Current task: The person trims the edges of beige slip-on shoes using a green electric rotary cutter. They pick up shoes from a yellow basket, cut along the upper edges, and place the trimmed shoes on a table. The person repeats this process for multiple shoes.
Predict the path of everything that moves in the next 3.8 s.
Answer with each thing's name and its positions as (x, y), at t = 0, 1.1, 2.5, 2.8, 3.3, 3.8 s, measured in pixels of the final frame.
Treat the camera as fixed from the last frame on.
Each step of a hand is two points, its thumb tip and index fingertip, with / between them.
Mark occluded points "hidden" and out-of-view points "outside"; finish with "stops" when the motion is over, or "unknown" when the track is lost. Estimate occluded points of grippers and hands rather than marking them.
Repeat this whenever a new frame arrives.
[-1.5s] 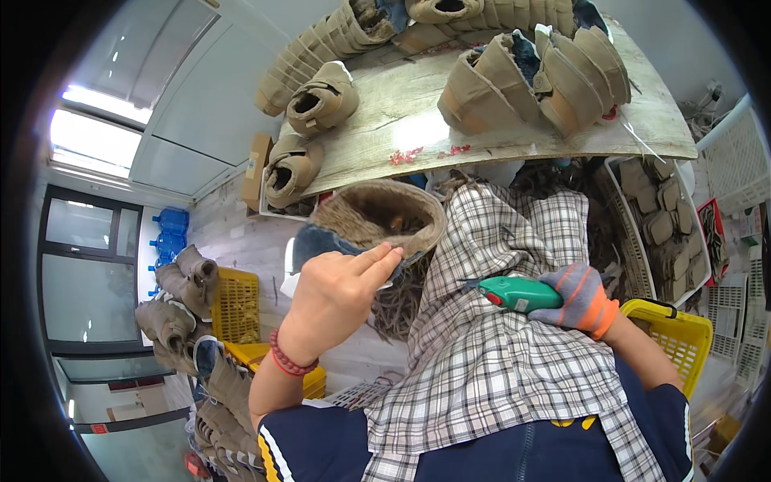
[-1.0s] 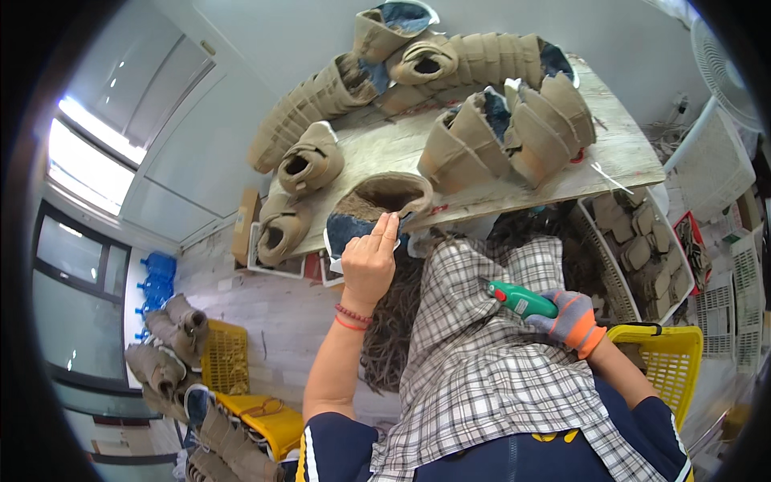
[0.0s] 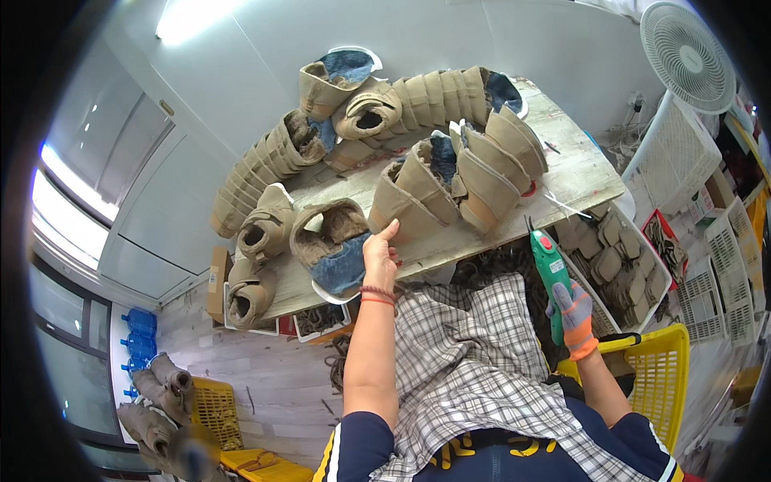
green electric cutter: (552, 270) (463, 283) (432, 296) (430, 285) (450, 256) (534, 229)
beige fur-lined shoe upper: (400, 205) (308, 283) (290, 313) (291, 295) (352, 274) (224, 211)
left hand: (394, 220)/(388, 224) (254, 286)/(265, 266) (327, 327)/(299, 295) (358, 319)/(357, 302) (395, 336)/(409, 314) (263, 272)/(261, 257)
right hand: (558, 285)/(554, 293) (478, 312)/(491, 263) (447, 338)/(449, 286) (444, 330)/(449, 279) (467, 288)/(464, 278) (550, 252)/(537, 254)

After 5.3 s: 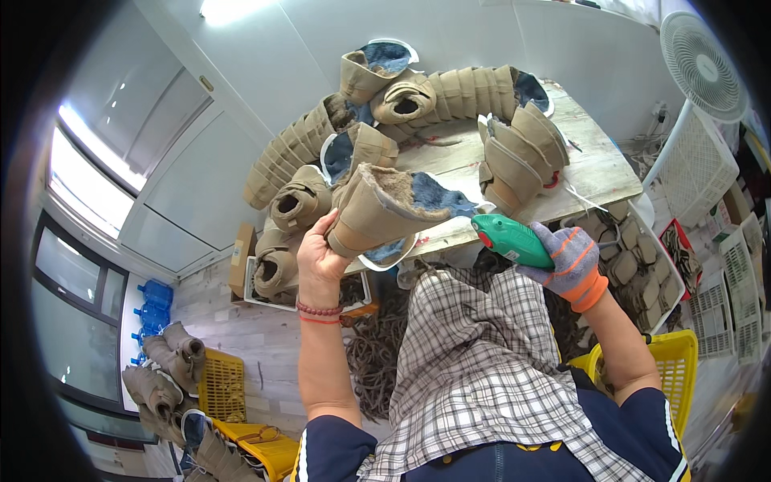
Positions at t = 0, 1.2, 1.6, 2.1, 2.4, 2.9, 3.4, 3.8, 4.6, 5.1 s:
green electric cutter: (513, 240) (480, 242) (487, 228) (501, 209) (538, 208) (574, 247) (601, 237) (566, 224) (534, 240) (528, 249)
beige fur-lined shoe upper: (388, 207) (380, 190) (380, 182) (415, 195) (348, 192) (298, 194) (308, 206) stops
beige fur-lined shoe upper: (507, 176) (507, 176) (507, 176) (507, 176) (507, 176) (507, 176) (513, 164) (399, 143) (414, 210) (426, 216)
left hand: (331, 211)/(348, 198) (378, 253)/(375, 230) (413, 264)/(414, 251) (426, 287)/(432, 272) (363, 276)/(357, 253) (279, 193)/(272, 173) (503, 182)/(500, 178) (353, 157)/(367, 146) (344, 215)/(359, 200) (359, 218)/(374, 204)
right hand: (525, 268)/(539, 224) (483, 283)/(495, 238) (494, 262)/(500, 237) (511, 229)/(507, 232) (550, 227)/(542, 230) (581, 264)/(578, 271) (609, 252)/(599, 262) (566, 247)/(576, 233) (539, 266)/(557, 228) (536, 279)/(549, 236)

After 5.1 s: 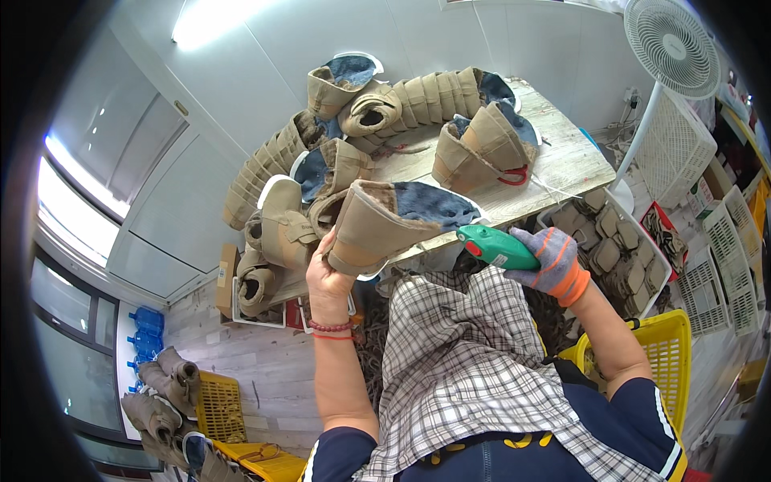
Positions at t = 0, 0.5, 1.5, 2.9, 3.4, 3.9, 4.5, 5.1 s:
green electric cutter: (498, 247) (481, 255) (475, 214) (522, 211) (557, 220) (568, 214) (519, 201) (524, 224)
beige fur-lined shoe upper: (388, 224) (391, 214) (388, 179) (421, 141) (418, 124) stops
beige fur-lined shoe upper: (466, 159) (466, 159) (466, 159) (466, 159) (466, 159) (466, 127) (396, 167) (408, 185)
beige fur-lined shoe upper: (492, 142) (492, 142) (492, 142) (492, 142) (492, 142) (510, 134) (480, 135) (480, 135)
beige fur-lined shoe upper: (512, 129) (512, 129) (512, 129) (512, 129) (512, 129) (528, 140) (509, 130) (509, 130)
left hand: (332, 232)/(345, 216) (329, 232)/(345, 214) (415, 259)/(413, 254) (393, 202)/(386, 188) (451, 195)/(447, 195) (446, 125)/(441, 118) (328, 166)/(349, 155) (350, 183)/(370, 174)
right hand: (508, 275)/(517, 232) (490, 284)/(499, 242) (480, 241)/(484, 230) (526, 209)/(524, 226) (565, 220)/(560, 235) (567, 223)/(569, 225) (525, 231)/(546, 190) (531, 255)/(550, 212)

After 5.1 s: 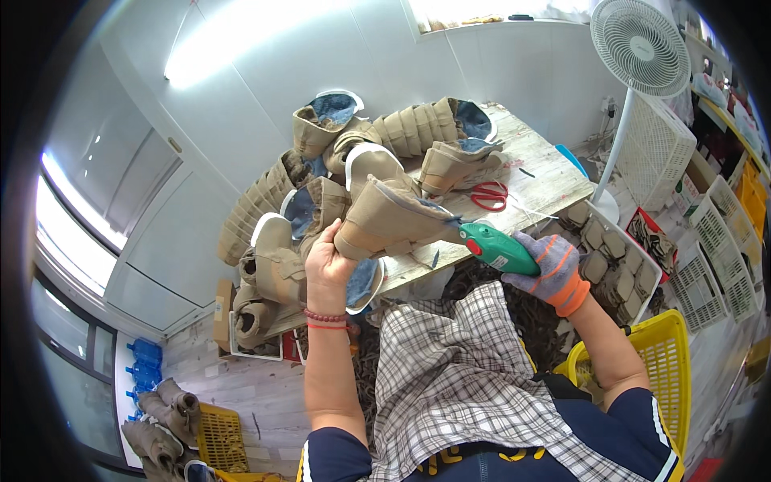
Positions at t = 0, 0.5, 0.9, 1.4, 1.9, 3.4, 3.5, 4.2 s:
green electric cutter: (498, 248) (484, 249) (473, 238) (480, 224) (496, 223) (565, 234) (566, 233) (574, 235)
beige fur-lined shoe upper: (388, 219) (391, 217) (387, 211) (396, 190) (429, 200) (401, 136) (401, 139) (454, 136)
beige fur-lined shoe upper: (452, 167) (452, 167) (452, 167) (452, 167) (452, 167) (452, 167) (452, 167) (487, 175)
beige fur-lined shoe upper: (482, 158) (482, 158) (482, 158) (482, 158) (482, 158) (482, 158) (482, 158) (505, 155)
left hand: (334, 221)/(353, 210) (340, 228)/(351, 208) (366, 241)/(367, 213) (412, 262)/(410, 254) (426, 285)/(428, 276) (431, 180)/(428, 179) (429, 176)/(426, 176) (484, 206)/(478, 198)
right hand: (507, 277)/(521, 234) (491, 280)/(505, 237) (480, 271)/(488, 236) (485, 251)/(488, 239) (503, 231)/(502, 247) (574, 237)/(569, 254) (575, 238)/(570, 255) (579, 244)/(575, 252)

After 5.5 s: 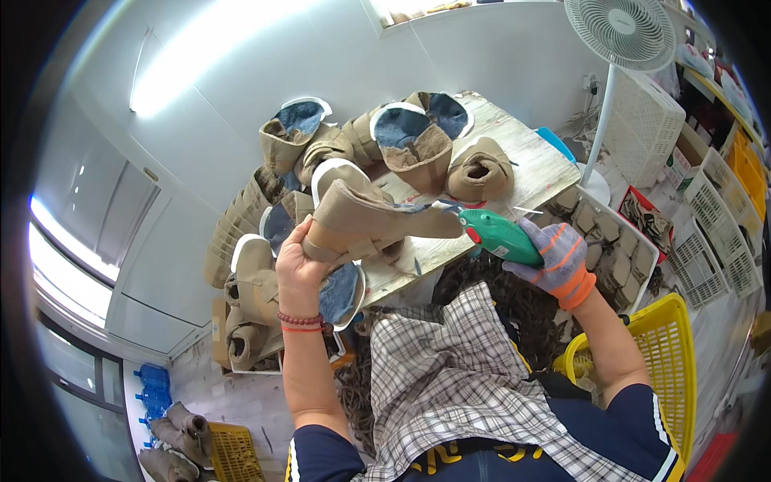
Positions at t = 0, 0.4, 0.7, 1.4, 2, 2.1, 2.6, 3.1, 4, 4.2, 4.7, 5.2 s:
green electric cutter: (500, 236) (485, 264) (475, 273) (457, 257) (476, 242) (481, 238) (523, 217) (571, 230) (551, 248) (548, 256) (540, 261) (529, 256)
beige fur-lined shoe upper: (373, 223) (371, 236) (372, 237) (371, 235) (397, 222) (407, 224) (397, 196) (393, 157) stops
beige fur-lined shoe upper: (479, 171) (479, 171) (479, 171) (479, 171) (479, 171) (479, 171) (479, 171) (492, 164) (422, 196) (422, 201) (435, 209) (445, 200)
left hand: (304, 219)/(317, 208) (320, 233)/(335, 222) (330, 247)/(340, 227) (388, 278)/(386, 268) (395, 307)/(408, 292) (402, 308)/(412, 298) (402, 265)/(400, 241) (490, 186)/(485, 170) (359, 198)/(371, 189) (362, 203)/(374, 194) (378, 206)/(391, 200) (385, 206)/(399, 191)
right hand: (511, 265)/(526, 221) (498, 289)/(509, 242) (484, 301)/(494, 256) (468, 285)/(471, 258) (485, 251)/(484, 261) (491, 245)/(488, 256) (530, 225)/(524, 238) (576, 243)/(569, 254) (552, 275)/(572, 237) (550, 282)/(568, 243) (541, 289)/(559, 248) (521, 286)/(540, 247)

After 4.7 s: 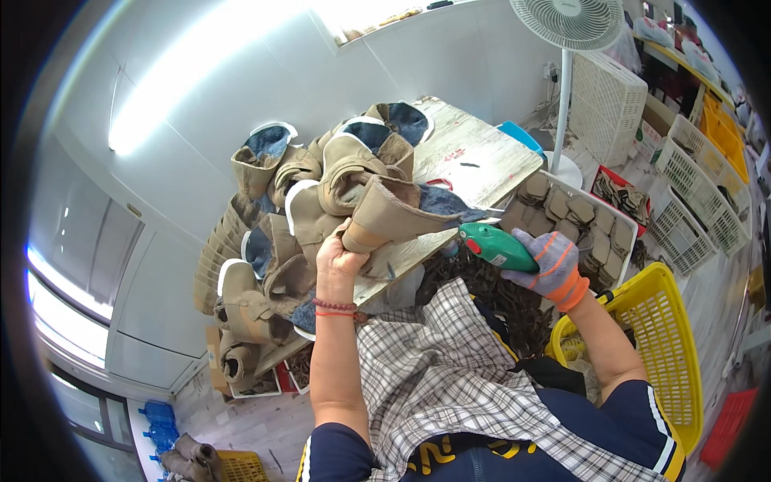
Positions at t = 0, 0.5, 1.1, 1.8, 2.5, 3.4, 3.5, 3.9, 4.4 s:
green electric cutter: (498, 247) (484, 243) (467, 227) (489, 212) (487, 167) (435, 168) stops
beige fur-lined shoe upper: (349, 172) (349, 172) (349, 172) (349, 172) (349, 172) (337, 177) stops
beige fur-lined shoe upper: (398, 213) (401, 202) (398, 204) (423, 201) (408, 245) (370, 310) (369, 313) (361, 312) (376, 305)
left hand: (345, 218)/(357, 210) (349, 216)/(361, 201) (389, 245)/(388, 222) (424, 283)/(426, 273) (396, 286)/(399, 270) (346, 344)/(354, 330) (345, 347)/(354, 334) (342, 343)/(352, 329) (352, 336)/(362, 322)
right hand: (509, 275)/(519, 232) (487, 275)/(501, 235) (471, 257)/(480, 231) (502, 216)/(498, 236) (486, 174)/(493, 159) (358, 192)/(370, 192) (357, 188)/(364, 188) (443, 125)/(443, 134) (360, 178)/(355, 176)

